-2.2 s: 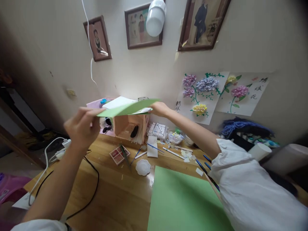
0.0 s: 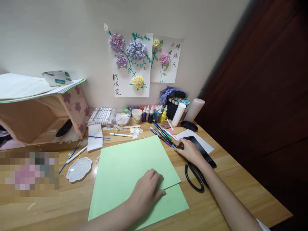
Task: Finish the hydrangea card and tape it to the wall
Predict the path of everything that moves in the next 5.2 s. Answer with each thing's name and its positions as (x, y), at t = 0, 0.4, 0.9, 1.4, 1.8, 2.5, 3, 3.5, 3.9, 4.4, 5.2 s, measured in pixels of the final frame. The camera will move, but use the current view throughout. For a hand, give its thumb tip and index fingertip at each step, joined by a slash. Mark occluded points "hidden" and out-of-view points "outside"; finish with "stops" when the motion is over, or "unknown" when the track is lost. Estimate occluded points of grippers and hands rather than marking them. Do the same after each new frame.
white brush marker: (77, 155) (77, 155) (77, 155) (77, 155) (77, 155) (77, 155) (77, 155) (77, 155) (77, 155) (111, 172) (185, 153)
left hand: (162, 193)/(162, 181) (164, 196)/(162, 182) (162, 194)/(162, 183) (155, 127)/(154, 125) (152, 128)/(153, 128) (149, 128)/(149, 126) (92, 122)/(93, 121) unknown
right hand: (175, 148)/(178, 147) (175, 149)/(176, 149) (171, 145)/(171, 146) (171, 143)/(170, 145) (171, 143)/(170, 144) (170, 144)/(170, 147) (160, 163)/(156, 156) (159, 168)/(155, 162) (160, 166)/(156, 162) (149, 182)/(142, 163) (178, 155)/(175, 148)

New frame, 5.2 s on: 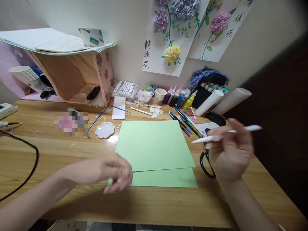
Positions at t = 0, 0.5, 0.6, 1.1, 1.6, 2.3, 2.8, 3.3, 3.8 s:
white brush marker: (226, 135) (167, 145) (167, 145) (167, 145) (168, 148) (169, 145) (170, 149) (168, 160) (180, 159)
left hand: (137, 165)/(122, 180) (131, 140)/(130, 146) (131, 140)/(130, 146) (136, 146)/(134, 148) (136, 147)/(134, 149) (150, 153)/(148, 153) (151, 153)/(149, 155) (154, 167)/(149, 177) (150, 152)/(157, 154)
right hand: (214, 136)/(215, 127) (163, 149)/(156, 149) (164, 150)/(157, 149) (164, 149)/(158, 149) (165, 154)/(159, 155) (167, 149)/(161, 148) (167, 152)/(159, 150) (165, 165)/(154, 159) (165, 154)/(168, 155)

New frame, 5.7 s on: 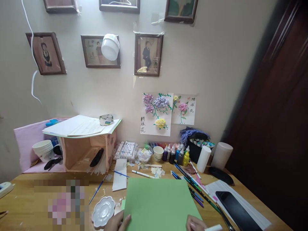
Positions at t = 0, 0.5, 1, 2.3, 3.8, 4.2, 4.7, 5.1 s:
white brush marker: hidden hidden (157, 194) (146, 186) (148, 186) (145, 187) (146, 185) (147, 185)

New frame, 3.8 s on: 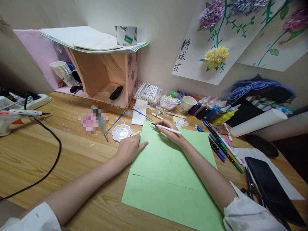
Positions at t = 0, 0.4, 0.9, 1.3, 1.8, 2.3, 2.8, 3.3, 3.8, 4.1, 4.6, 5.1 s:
white brush marker: (167, 128) (164, 129) (165, 127) (166, 127) (167, 127) (167, 127) (169, 127) (165, 122) stops
right hand: (158, 127)/(156, 125) (157, 128)/(156, 126) (158, 127)/(156, 127) (158, 127)/(157, 127) (159, 127)/(158, 128) (160, 128)/(159, 128) (161, 128)/(160, 129) (158, 123)/(156, 123) (152, 119)/(157, 123) (152, 121)/(158, 123) (153, 121)/(158, 123) (155, 124)/(161, 125)

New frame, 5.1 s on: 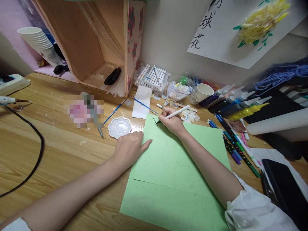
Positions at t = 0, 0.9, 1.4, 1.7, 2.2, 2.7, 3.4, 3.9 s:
right hand: (161, 117)/(168, 119) (161, 119)/(169, 120) (161, 119)/(169, 120) (156, 112)/(162, 117) (158, 114)/(163, 119) (161, 117)/(167, 119) stops

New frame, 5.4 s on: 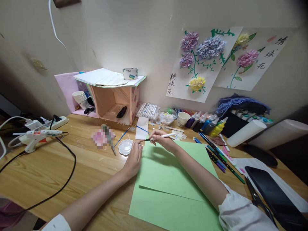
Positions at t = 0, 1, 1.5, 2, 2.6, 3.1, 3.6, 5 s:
white brush marker: (161, 137) (158, 143) (161, 147) (133, 127) (137, 131) stops
clear plastic piece with brown paint: (217, 139) (217, 139) (217, 139) (219, 138) (222, 137) (218, 152) (209, 171) (208, 173)
left hand: (141, 146)/(144, 142) (146, 152)/(142, 149) (147, 157)/(145, 153) (134, 135)/(132, 134) (159, 145)/(156, 145) (194, 164)/(192, 167) (201, 165)/(198, 170) (199, 165)/(199, 170)
right hand: (152, 136)/(151, 139) (148, 150)/(151, 149) (149, 158)/(149, 157) (205, 126)/(203, 127) (220, 134)/(222, 132) (220, 152)/(216, 149) (211, 173)/(207, 168) (211, 174)/(210, 170)

